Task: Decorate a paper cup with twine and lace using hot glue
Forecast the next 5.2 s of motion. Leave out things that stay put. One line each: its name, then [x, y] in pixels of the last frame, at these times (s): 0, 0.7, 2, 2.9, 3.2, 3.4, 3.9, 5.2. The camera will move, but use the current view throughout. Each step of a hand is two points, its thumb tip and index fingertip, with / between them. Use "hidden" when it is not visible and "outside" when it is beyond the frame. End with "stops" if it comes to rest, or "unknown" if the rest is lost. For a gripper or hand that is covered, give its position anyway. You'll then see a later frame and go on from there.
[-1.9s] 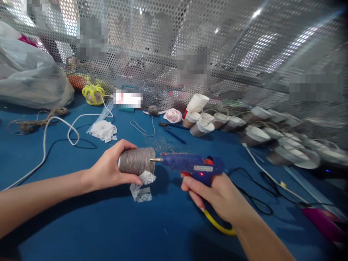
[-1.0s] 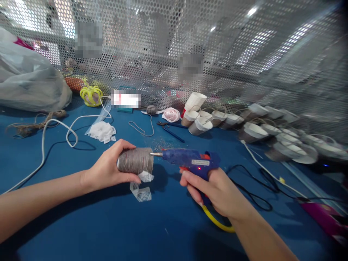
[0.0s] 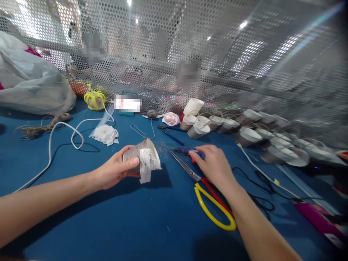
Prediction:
twine-wrapped paper cup: [140, 156] [143, 158] [146, 184] [142, 198] [140, 201] [140, 202] [139, 194] [141, 179]
white lace strip: [146, 163] [151, 170] [150, 169] [148, 184] [148, 186] [149, 188] [150, 180] [143, 167]
left hand: [141, 159]/[141, 151] [149, 169]/[144, 152] [142, 158]/[135, 163] [143, 165]/[135, 171] [145, 168]/[134, 174] [146, 169]/[133, 175] [145, 161]/[155, 190] [151, 170]/[146, 167]
right hand: [189, 153]/[191, 155] [158, 167]/[157, 168] [162, 183]/[164, 185] [160, 201]/[164, 203] [159, 202]/[163, 204] [160, 203]/[164, 205] [159, 196]/[160, 197] [151, 179]/[150, 180]

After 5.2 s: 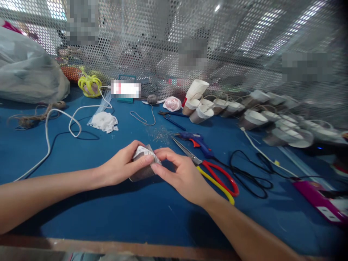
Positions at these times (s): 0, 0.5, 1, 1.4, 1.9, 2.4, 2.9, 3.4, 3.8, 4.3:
twine-wrapped paper cup: [142, 164] [153, 144] [148, 145] [148, 133] [144, 138] [145, 136] [145, 136] [146, 137] stops
white lace strip: [145, 153] [153, 176] [154, 171] [157, 151] [155, 158] stops
blue hot glue gun: [196, 141] [196, 141] [196, 141] [195, 139] [200, 135] [203, 149] [203, 152] [204, 151] [201, 146] [200, 148]
left hand: [152, 155]/[148, 153] [151, 168]/[141, 170] [156, 152]/[148, 140] [156, 139]/[146, 130] [152, 145]/[142, 132] [149, 141]/[143, 132] [149, 141]/[143, 132] [149, 142]/[143, 134] stops
right hand: [153, 164]/[152, 165] [163, 154]/[166, 157] [162, 160]/[160, 149] [196, 139]/[196, 136] [193, 146]/[194, 153] [188, 154]/[195, 167] [188, 157]/[207, 174] [187, 158]/[204, 176] [188, 155]/[192, 165] [187, 156]/[192, 167]

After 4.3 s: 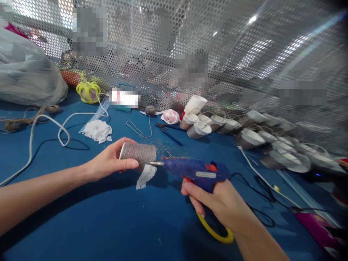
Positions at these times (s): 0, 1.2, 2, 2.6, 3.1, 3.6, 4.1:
twine-wrapped paper cup: [139, 154] [140, 161] [139, 156] [140, 158] [141, 161] [140, 159] [139, 156]
blue hot glue gun: [196, 171] [200, 165] [201, 169] [200, 169] [201, 165] [198, 171] [198, 171]
left hand: [141, 163]/[138, 149] [139, 176]/[139, 147] [139, 170]/[138, 145] [141, 170]/[139, 146] [141, 177]/[140, 148] [140, 163]/[139, 150] [139, 161]/[138, 150]
right hand: [180, 179]/[185, 192] [185, 175]/[189, 189] [187, 178]/[193, 192] [184, 178]/[189, 194] [186, 172]/[190, 190] [183, 180]/[194, 203] [182, 180]/[189, 199]

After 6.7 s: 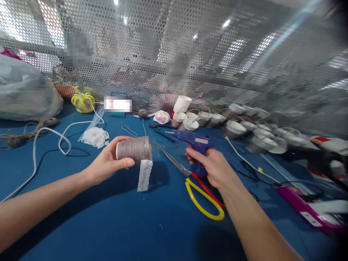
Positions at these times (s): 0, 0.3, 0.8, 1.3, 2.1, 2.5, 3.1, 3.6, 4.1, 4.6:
twine-wrapped paper cup: [134, 149] [133, 150] [133, 152] [136, 157] [155, 146] [152, 144] [148, 158] [133, 181] [133, 180] [132, 184]
white lace strip: [145, 175] [139, 164] [140, 165] [140, 172] [156, 155] [152, 157] [144, 160] [138, 168] [136, 166] [136, 170]
blue hot glue gun: [194, 141] [186, 149] [183, 155] stops
left hand: [136, 160]/[133, 142] [131, 152]/[133, 143] [132, 150]/[136, 148] [136, 153]/[139, 153] [144, 177]/[138, 163] [143, 190]/[144, 173] [135, 163]/[136, 163] [132, 140]/[130, 144] [130, 147]/[129, 146] [133, 150]/[131, 150]
right hand: [184, 149]/[188, 155] [182, 149]/[191, 161] [155, 168]/[147, 157] [148, 162]/[149, 163] [163, 151]/[164, 153] [161, 150]/[163, 152] [154, 166]/[159, 170] [145, 187]/[154, 191] [146, 187]/[154, 190] [145, 192]/[154, 197]

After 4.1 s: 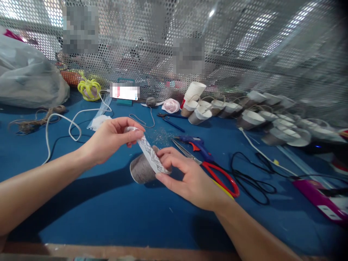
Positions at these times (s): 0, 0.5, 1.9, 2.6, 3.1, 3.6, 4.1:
twine-wrapped paper cup: [146, 167] [146, 170] [147, 164] [149, 157] [152, 166] [149, 161] [150, 164]
white lace strip: [149, 153] [150, 158] [157, 156] [157, 152] [160, 164] [158, 156] [158, 157]
left hand: [144, 133]/[142, 133] [145, 137]/[143, 137] [146, 137]/[146, 146] [158, 175]/[149, 138] [151, 182]/[154, 139] [157, 172]/[149, 142] [159, 167]/[151, 147]
right hand: [159, 174]/[168, 177] [159, 179]/[169, 184] [161, 171]/[167, 174] [157, 163]/[157, 158] [157, 159]/[158, 160] [170, 144]/[163, 154] [162, 154]/[162, 156]

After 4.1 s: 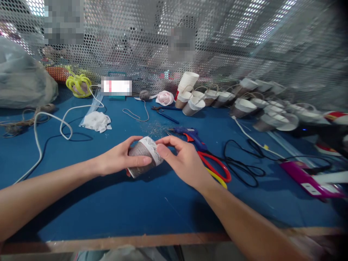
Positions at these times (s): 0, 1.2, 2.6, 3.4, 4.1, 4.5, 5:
twine-wrapped paper cup: [144, 157] [144, 154] [139, 154] [140, 149] stops
white lace strip: [152, 149] [148, 147] [143, 150] [149, 155] [148, 151] [146, 144] [149, 153]
left hand: [152, 159]/[145, 140] [152, 172]/[144, 132] [142, 137]/[141, 139] [143, 140]/[139, 134] [144, 140]/[144, 142] [138, 130]/[148, 144] [146, 148]/[141, 142]
right hand: [154, 146]/[155, 148] [150, 156]/[153, 152] [150, 160]/[155, 165] [154, 153]/[155, 155] [154, 149]/[154, 144] [172, 136]/[170, 148] [149, 154]/[153, 151]

